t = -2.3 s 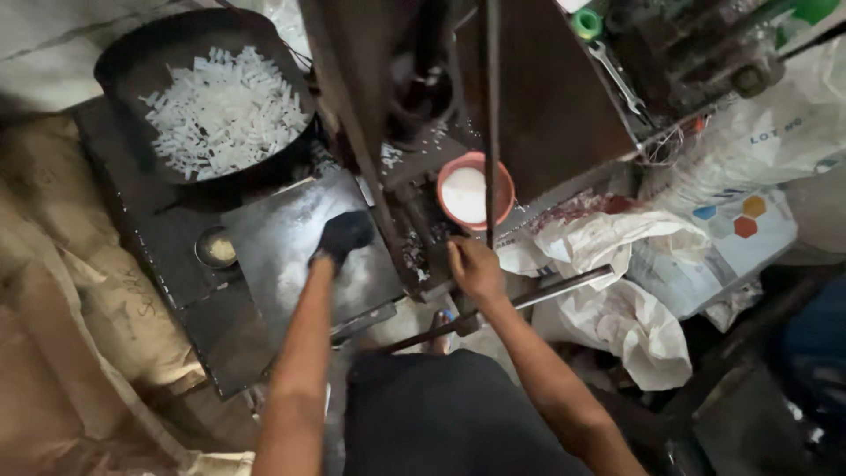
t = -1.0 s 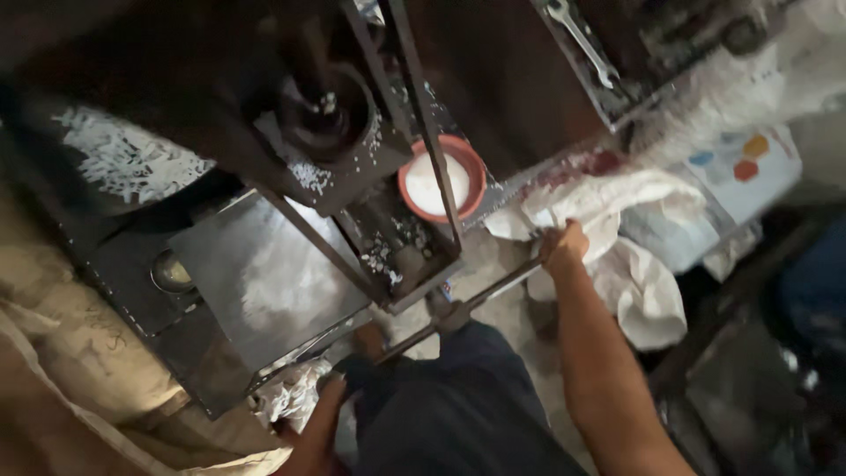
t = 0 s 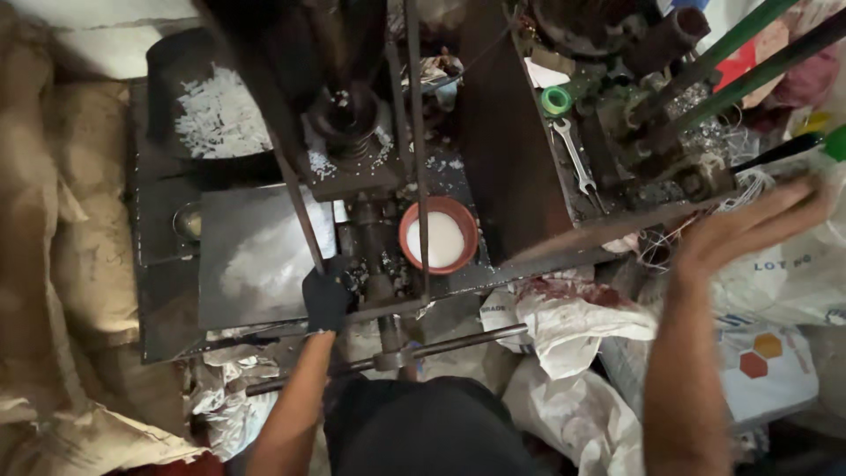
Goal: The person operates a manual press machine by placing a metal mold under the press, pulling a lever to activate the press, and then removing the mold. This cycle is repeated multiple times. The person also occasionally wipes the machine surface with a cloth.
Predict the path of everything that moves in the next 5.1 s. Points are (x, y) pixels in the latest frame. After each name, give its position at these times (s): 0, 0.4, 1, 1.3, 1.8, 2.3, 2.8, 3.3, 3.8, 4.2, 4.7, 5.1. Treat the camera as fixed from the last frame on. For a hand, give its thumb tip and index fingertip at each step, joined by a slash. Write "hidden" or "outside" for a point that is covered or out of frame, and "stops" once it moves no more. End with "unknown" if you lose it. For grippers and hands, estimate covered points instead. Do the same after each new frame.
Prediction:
green press lever: (753, 82) (742, 82) (725, 91) (720, 99) (668, 106) (668, 106) hidden hidden hidden hidden hidden hidden
left hand: (343, 263)/(345, 265) (337, 258)/(345, 271) (336, 257)/(349, 266) (336, 259)/(349, 265) (335, 256)/(339, 266) (297, 387)/(288, 385) (304, 383)/(300, 377) (307, 375)/(306, 369) (244, 379)/(247, 376) (294, 320)/(301, 315) (338, 224)/(329, 206) (321, 227)/(306, 206)
right hand: (775, 193)/(781, 185) (734, 66)/(730, 74) stops

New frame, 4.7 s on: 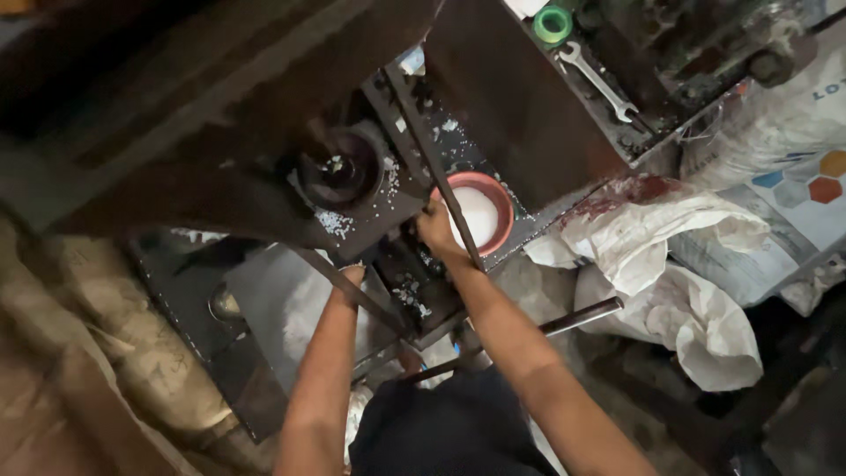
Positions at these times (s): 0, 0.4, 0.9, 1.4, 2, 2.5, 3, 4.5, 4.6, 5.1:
metal mold half with pins: hidden hidden (307, 322) (298, 325) (294, 325) (292, 329) (297, 338) (300, 322) stops
metal mold half with holes: hidden hidden (326, 324) (321, 326) (316, 327) (314, 330) (319, 338) (350, 272) (348, 246) hidden
left hand: (370, 243)/(352, 229) (357, 257)/(332, 241) (326, 334)/(288, 323) (324, 335)/(288, 327) (320, 335)/(284, 326) (320, 336)/(280, 328) (317, 343)/(284, 338) (357, 272)/(344, 256) (357, 256)/(347, 241) (333, 260)/(337, 253)
right hand: (414, 209)/(409, 211) (402, 217)/(401, 220) (405, 213)/(406, 209) (453, 204)/(452, 194) (391, 228)/(398, 224) (448, 217)/(467, 206) (323, 330)/(318, 305) (420, 287)/(422, 279) (424, 284)/(426, 275) (427, 286)/(432, 280)

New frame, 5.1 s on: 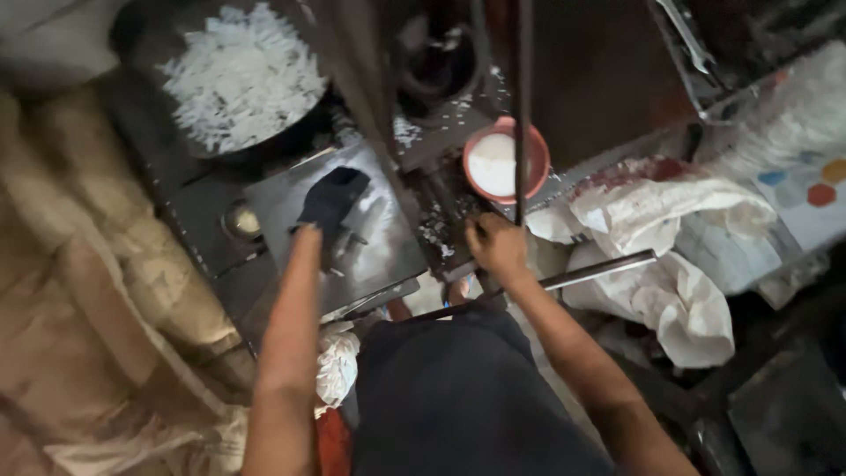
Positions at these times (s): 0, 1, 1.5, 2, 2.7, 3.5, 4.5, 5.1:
metal mold half with pins: (336, 243) (352, 228) (373, 236) (330, 249) (323, 231) (320, 279) (330, 254) (330, 254)
metal mold half with holes: hidden hidden hidden (349, 258) (355, 244) (326, 242) (387, 175) (381, 225)
left hand: (362, 192)/(365, 187) (368, 260)/(336, 209) (381, 257)/(366, 216) (327, 239)/(325, 227) (315, 235)/(309, 226) (354, 292)/(294, 264) (402, 186)/(384, 168) (385, 237)/(372, 228)
right hand: (467, 225)/(473, 219) (470, 220)/(474, 212) (467, 223)/(470, 216) (392, 281)/(389, 275) (380, 257)/(378, 262) (313, 222)/(292, 191) (464, 224)/(470, 223) (439, 259)/(439, 259)

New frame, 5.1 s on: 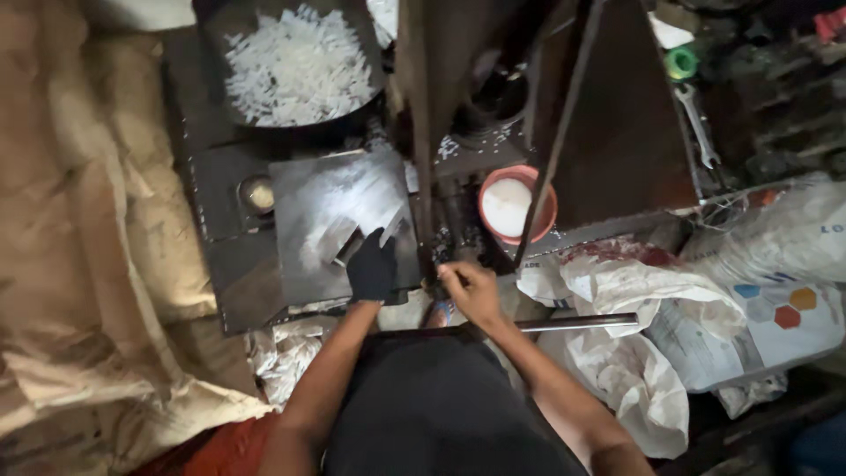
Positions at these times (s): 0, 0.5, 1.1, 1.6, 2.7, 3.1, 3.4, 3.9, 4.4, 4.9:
steel T-bar screw handle: (518, 327) (518, 327) (518, 327) (518, 327) (518, 327) (474, 325) (470, 325) (483, 320) (482, 329) (483, 318)
metal mold half with pins: (338, 241) (339, 235) (361, 218) (416, 165) hidden hidden hidden hidden hidden (411, 170)
metal mold half with holes: (391, 227) (368, 251) (368, 226) (421, 172) hidden hidden hidden hidden hidden hidden
left hand: (392, 239)/(381, 229) (322, 255)/(314, 241) (368, 244)/(345, 212) (417, 187)/(396, 152) (391, 199)/(395, 200) (371, 269)/(372, 265) (394, 340)/(405, 330) (377, 365)/(377, 356) (416, 332)/(409, 323) (428, 236)/(420, 230)
right hand: (439, 269)/(439, 270) (359, 256)/(380, 229) (465, 249)/(467, 242) (485, 234)/(491, 241) (496, 274)/(501, 271) (496, 303)/(503, 292) (510, 304)/(493, 300) (626, 275)/(604, 277) (608, 280)/(586, 285) (842, 179)/outside

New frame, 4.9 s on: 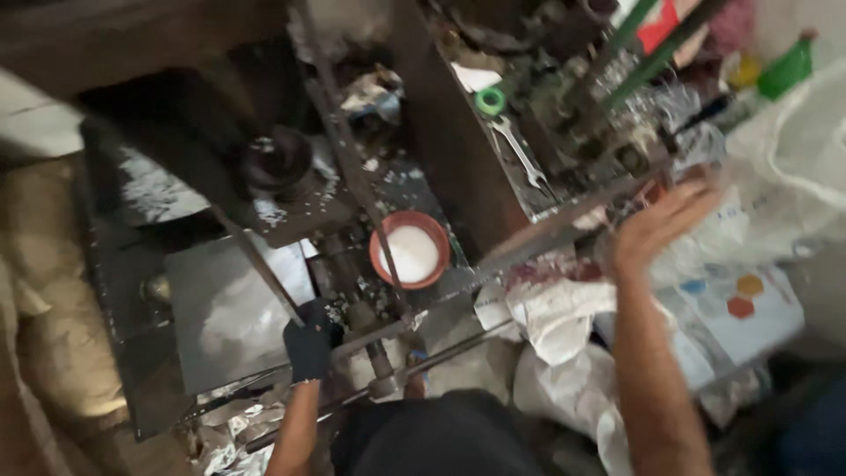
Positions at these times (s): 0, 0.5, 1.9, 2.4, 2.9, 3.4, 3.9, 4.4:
green press lever: (657, 59) (671, 61) (659, 71) (614, 92) (614, 92) hidden hidden hidden
left hand: (323, 313)/(319, 308) (318, 307)/(326, 308) (320, 310)/(328, 316) (314, 314)/(312, 313) (303, 433)/(291, 434) (306, 436)/(306, 428) (317, 412)/(308, 409) (270, 398)/(280, 392)
right hand: (675, 194)/(695, 178) (663, 48)/(663, 66) (657, 51)/(662, 58) unknown

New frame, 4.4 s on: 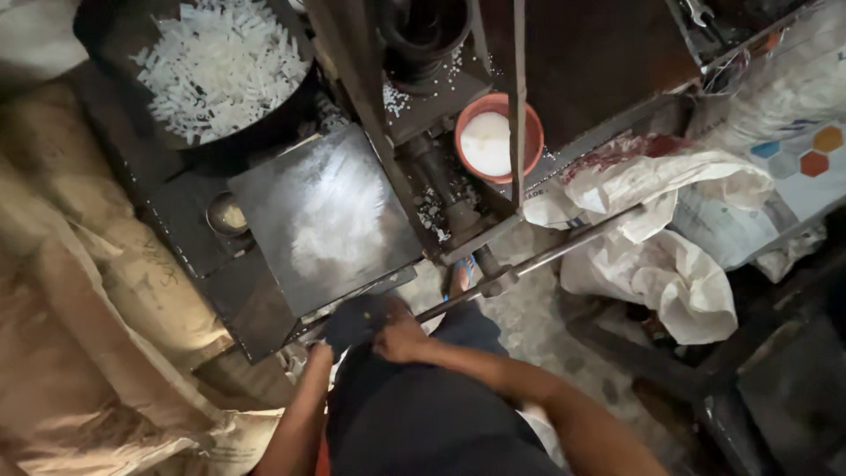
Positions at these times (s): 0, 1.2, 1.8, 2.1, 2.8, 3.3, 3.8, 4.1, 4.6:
metal mold half with holes: hidden hidden (340, 247) (339, 248) (336, 250) (326, 255) (330, 251) (353, 267) (365, 217)
left hand: (375, 314)/(380, 307) (385, 169)/(365, 160) (342, 253)/(299, 241) (338, 262)/(297, 244) (340, 257)/(298, 246) (340, 253)/(294, 250) (299, 302)/(303, 295) (350, 320)/(329, 293) (373, 230)/(353, 214)
right hand: (374, 353)/(373, 339) (431, 145)/(426, 151) (409, 146)/(405, 150) (410, 140)/(408, 142) (488, 131)/(475, 128) (456, 187)/(458, 178) (318, 277)/(337, 216) (345, 296)/(358, 232) (445, 230)/(445, 222)

